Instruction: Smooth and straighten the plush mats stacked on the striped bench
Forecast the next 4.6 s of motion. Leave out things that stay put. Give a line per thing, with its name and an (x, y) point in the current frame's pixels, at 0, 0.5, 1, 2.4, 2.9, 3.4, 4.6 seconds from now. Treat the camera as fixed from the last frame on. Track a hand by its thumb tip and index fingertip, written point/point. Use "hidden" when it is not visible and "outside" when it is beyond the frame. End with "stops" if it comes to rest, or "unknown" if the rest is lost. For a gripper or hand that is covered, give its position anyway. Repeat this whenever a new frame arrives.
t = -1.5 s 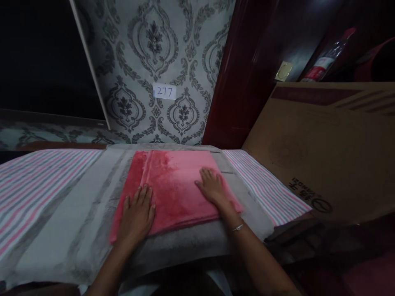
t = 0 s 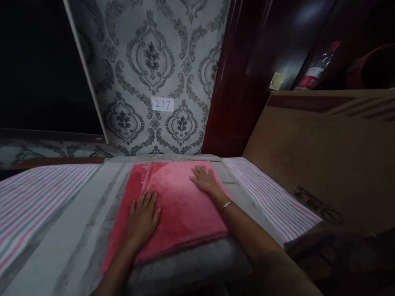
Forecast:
left hand: (157, 208)/(156, 194) (142, 211)/(147, 194) (158, 227)/(156, 207) (151, 165)/(150, 168) (153, 162)/(152, 168) unknown
right hand: (191, 177)/(192, 170) (166, 211)/(163, 193) (183, 219)/(186, 199) (186, 180)/(187, 172) (152, 172)/(151, 164) (216, 170)/(218, 166) (230, 203)/(230, 192)

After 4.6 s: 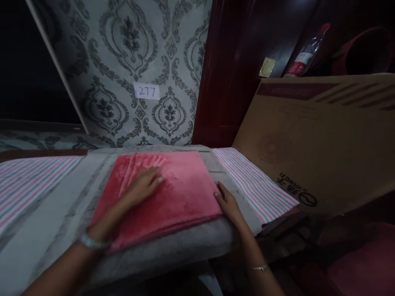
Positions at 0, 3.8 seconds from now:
pink plush mat: (162, 191) outside
left hand: (161, 182)/(164, 172) outside

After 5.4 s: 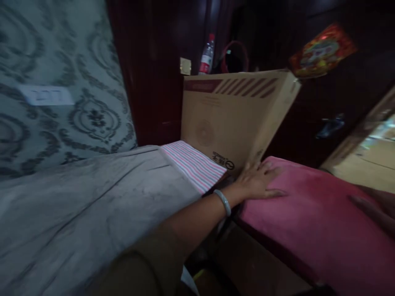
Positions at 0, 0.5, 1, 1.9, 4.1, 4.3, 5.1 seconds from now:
grey plush mat: (80, 218) (80, 218) (80, 218) (87, 218) (94, 209) (86, 210) (73, 220)
left hand: (286, 194)/(282, 167) (158, 207)/(162, 191) (49, 233)/(49, 220) outside unknown

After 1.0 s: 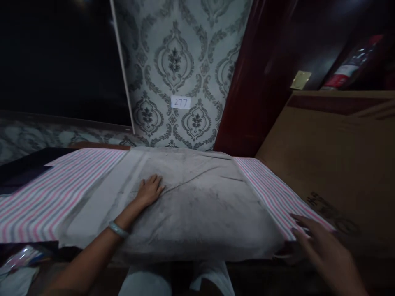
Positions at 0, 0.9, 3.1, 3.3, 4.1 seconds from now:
grey plush mat: (179, 196) (180, 189) (180, 183) (176, 181) (175, 185)
left hand: (162, 186)/(161, 177) (134, 158)/(131, 158) unknown

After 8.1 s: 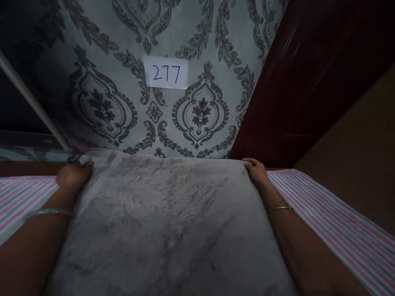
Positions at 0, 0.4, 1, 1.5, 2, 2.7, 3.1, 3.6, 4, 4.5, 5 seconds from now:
grey plush mat: (170, 230) (169, 230) (168, 230) (164, 236) (161, 241) (155, 275) outside outside outside outside outside
right hand: (244, 161)/(242, 161) (243, 161)/(243, 158) (246, 162)/(247, 157) (249, 160)/(250, 159) (268, 189)/(268, 186) (318, 252)/(316, 254) outside outside outside outside outside

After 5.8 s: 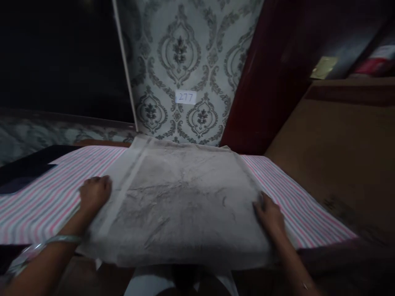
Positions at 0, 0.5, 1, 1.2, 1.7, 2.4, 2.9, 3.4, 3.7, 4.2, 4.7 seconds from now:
grey plush mat: (180, 193) (170, 188) (172, 189) (179, 193) (181, 191) (177, 191) (178, 190) (181, 191) (180, 192) (182, 196) (190, 198)
right hand: (255, 202)/(261, 193) (258, 187)/(256, 188) (257, 189)/(256, 190) (258, 191)/(256, 192) (258, 190)/(257, 192) (252, 191)/(252, 183) (252, 191)/(251, 184) (254, 186)/(255, 181) (255, 188)/(254, 183) stops

